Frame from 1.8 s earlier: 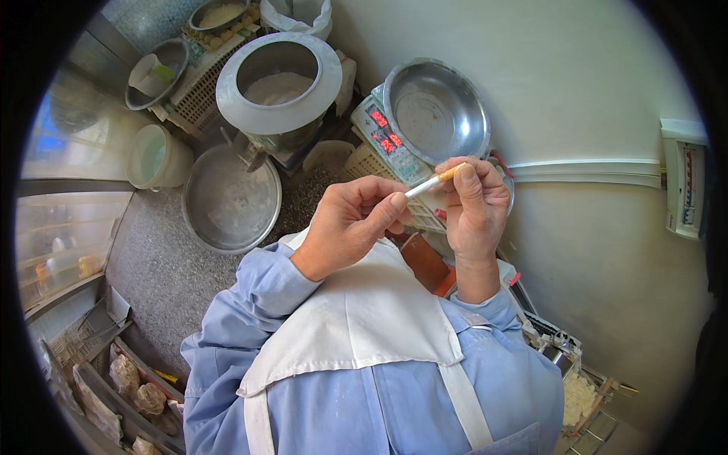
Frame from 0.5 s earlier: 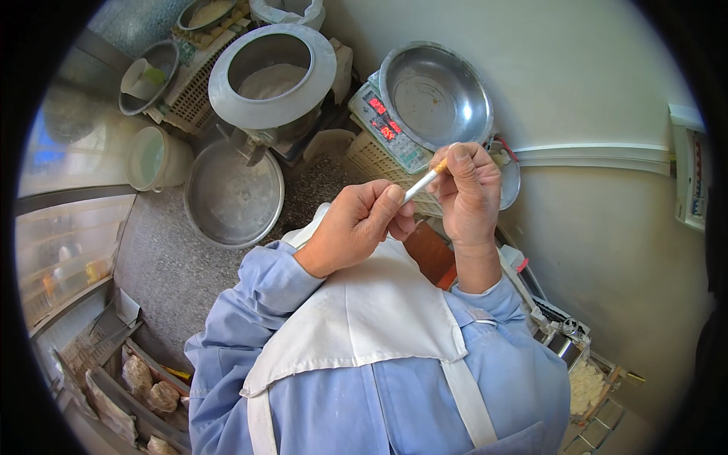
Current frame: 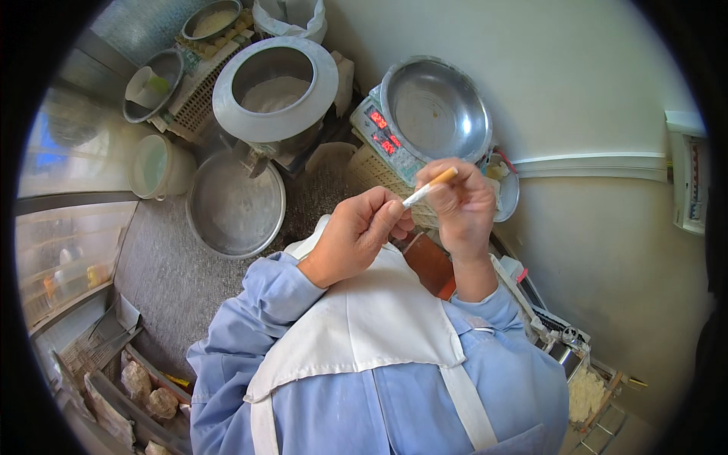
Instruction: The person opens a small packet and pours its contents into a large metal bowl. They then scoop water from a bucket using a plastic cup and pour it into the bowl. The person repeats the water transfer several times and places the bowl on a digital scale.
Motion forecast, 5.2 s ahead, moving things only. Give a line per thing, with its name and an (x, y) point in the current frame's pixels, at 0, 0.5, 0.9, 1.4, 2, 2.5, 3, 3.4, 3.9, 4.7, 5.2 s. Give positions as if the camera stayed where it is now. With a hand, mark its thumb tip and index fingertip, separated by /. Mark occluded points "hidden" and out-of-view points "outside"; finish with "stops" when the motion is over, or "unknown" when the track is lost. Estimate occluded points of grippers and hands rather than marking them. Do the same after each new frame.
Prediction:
cigarette: (429, 188) (447, 392) (430, 226) (427, 202) (409, 196) (400, 206) hidden hidden hidden hidden hidden
white packet with red logo: hidden (485, 192) (485, 192) (485, 192) (485, 192) (485, 192) (485, 192) (485, 192) (488, 197) (503, 145) (434, 159)
left hand: (400, 208)/(403, 217) (343, 201)/(343, 187) (297, 219)/(293, 215) (293, 230)/(287, 227) (300, 232)/(296, 227) (298, 232)/(294, 227) (290, 242)/(286, 237) (293, 239)/(292, 234) (328, 214)/(320, 212) (412, 158)/(405, 126) (438, 175)/(432, 128)
right hand: (432, 186)/(435, 174) (415, 284)/(430, 284) (428, 229)/(432, 223) (416, 210)/(415, 208) (413, 198)/(411, 195) (399, 208)/(398, 210) (399, 204)/(396, 202) (446, 201)/(449, 200) (478, 205)/(481, 201) (538, 160)/(537, 151) (464, 130)/(451, 138)

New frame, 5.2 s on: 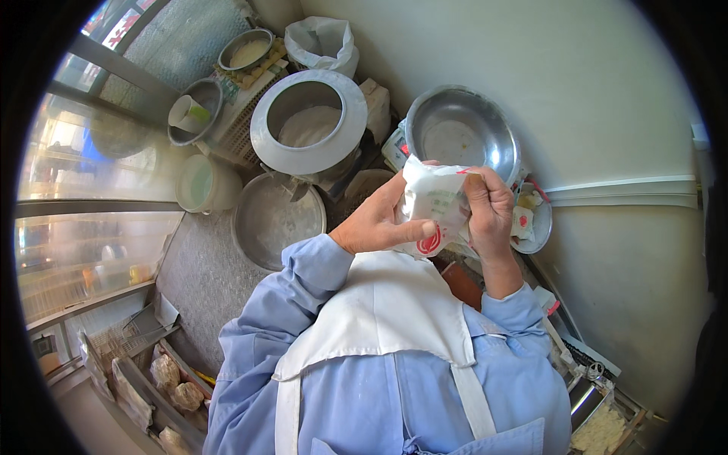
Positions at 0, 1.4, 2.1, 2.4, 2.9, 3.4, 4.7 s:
white packet with red logo: (435, 207) (396, 210) (398, 209) (410, 214) (409, 209) (396, 223) (333, 203)
red-handled scraper: (484, 247) (484, 247) (484, 247) (484, 247) (484, 247) (484, 247) (475, 277)
left hand: (436, 224)/(438, 173) (386, 179)/(387, 180) (377, 209)/(384, 206) (380, 216)/(387, 214) (372, 202)/(372, 204) (378, 224)/(383, 225) (308, 203)/(316, 202)
right hand: (469, 174)/(457, 183) (422, 186)/(418, 191) (412, 210)/(415, 210) (424, 212)/(429, 210) (407, 241)/(409, 230) (415, 236)/(421, 231) (478, 277)/(479, 275)

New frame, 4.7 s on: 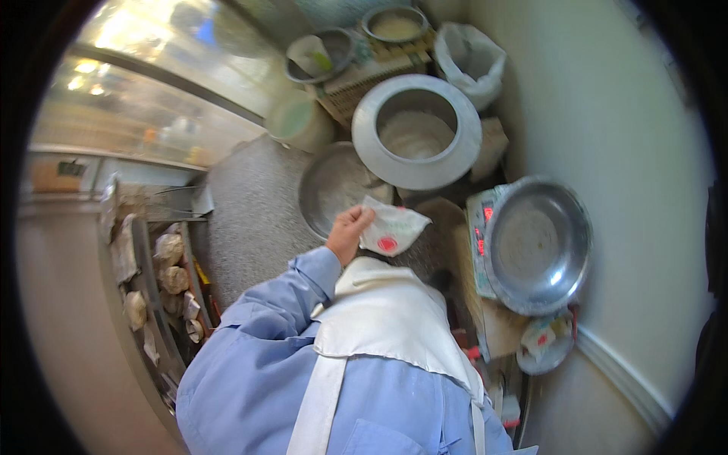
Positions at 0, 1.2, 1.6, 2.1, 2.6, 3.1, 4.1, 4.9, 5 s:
white packet with red logo: (392, 227) (403, 211) (405, 211) (372, 227) (361, 232) (389, 259) (407, 238) (375, 249) (371, 245)
red-handled scraper: (472, 354) (410, 205) (411, 203) (404, 200) (459, 323) (490, 344) hidden hidden hidden
left hand: (371, 213)/(380, 216) (399, 192)/(401, 200) (401, 193)/(402, 203) (366, 219)/(363, 226) (355, 218)/(353, 224) (376, 246)/(377, 251) (398, 234)/(401, 230) (365, 233)/(363, 228) (361, 229)/(360, 226)
right hand: (474, 356)/(476, 355) (400, 208)/(400, 213) (401, 204)/(401, 210) (395, 205)/(396, 211) (452, 330)/(465, 328) (484, 345)/(493, 346) (417, 237)/(418, 232) (390, 229)/(390, 227) (387, 229)/(385, 228)

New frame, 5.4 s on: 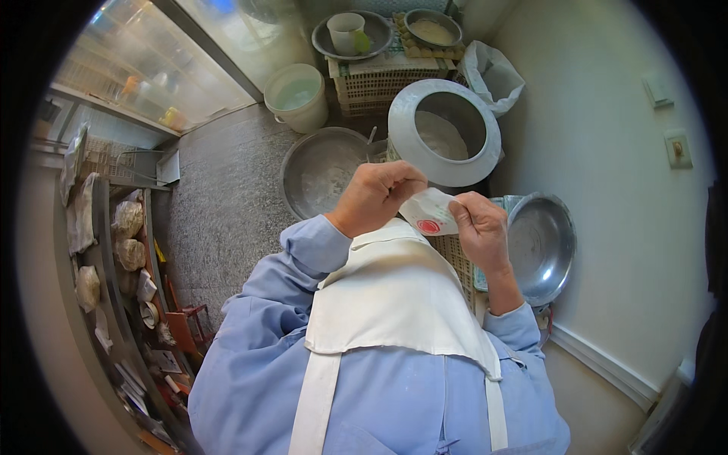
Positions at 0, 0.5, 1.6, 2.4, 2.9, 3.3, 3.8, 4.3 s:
white packet with red logo: (430, 212) (436, 219) (504, 193) (495, 113) (512, 106) (508, 140) (493, 147) (502, 169)
left hand: (418, 188)/(421, 184) (434, 202)/(442, 197) (520, 219)/(525, 218) (533, 138)/(537, 137) (537, 120)/(536, 129) (529, 105)/(528, 116) (482, 62)/(485, 68) (492, 52)/(492, 66)
right hand: (455, 207)/(456, 208) (456, 205)/(457, 206) (505, 222)/(510, 219) (511, 142)/(515, 141) (503, 131)/(515, 125) (506, 131)/(513, 130) (499, 151)/(502, 159) (507, 176)/(508, 186)

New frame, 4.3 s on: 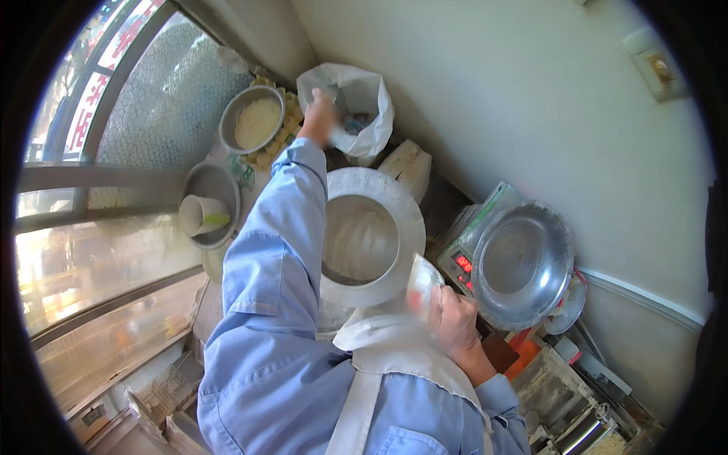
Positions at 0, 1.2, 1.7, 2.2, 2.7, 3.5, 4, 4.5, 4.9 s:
white packet with red logo: (424, 287) (445, 318) (455, 313) (432, 287) (412, 221) (396, 208) (391, 210) (389, 214) (393, 218)
left hand: (319, 86)/(335, 96) (431, 334)/(450, 286) (441, 344)/(438, 311) (412, 324)/(398, 296) (337, 345)/(337, 344) (358, 357)/(358, 358) stops
right hand: (434, 291)/(440, 302) (450, 311)/(452, 307) (507, 360)/(478, 292) (424, 321)/(423, 302) (422, 242)/(425, 225) (414, 226)/(418, 206) stops

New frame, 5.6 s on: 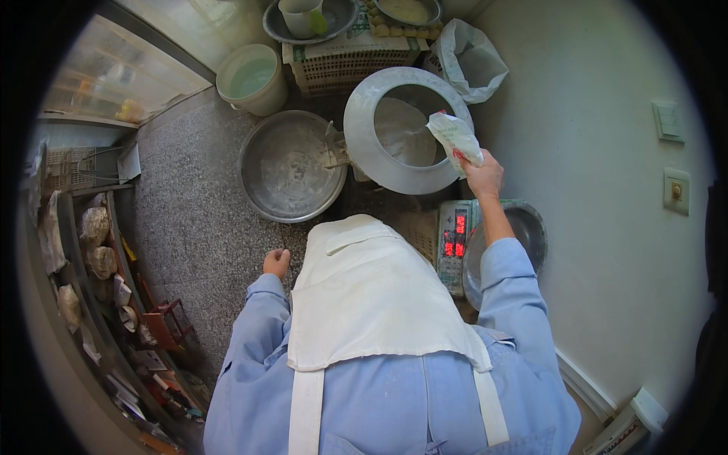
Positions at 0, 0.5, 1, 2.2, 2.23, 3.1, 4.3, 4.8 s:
white packet with red logo: (455, 139) (455, 142) (455, 141) (467, 157) (464, 159) (476, 229) (485, 329) (498, 335)
left hand: (286, 251)/(283, 253) (286, 250)/(284, 253) (286, 251)/(284, 253) (388, 210)/(387, 164) (398, 209)/(397, 160) (436, 235)/(449, 214) (415, 240)/(411, 227) (362, 242)/(359, 231)
right hand: (463, 158)/(473, 151) (463, 159)/(473, 150) (464, 160)/(474, 151) (454, 177)/(455, 171) (452, 178)/(453, 172) (485, 245)/(496, 228) (485, 339)/(483, 337) (499, 315)/(492, 311)

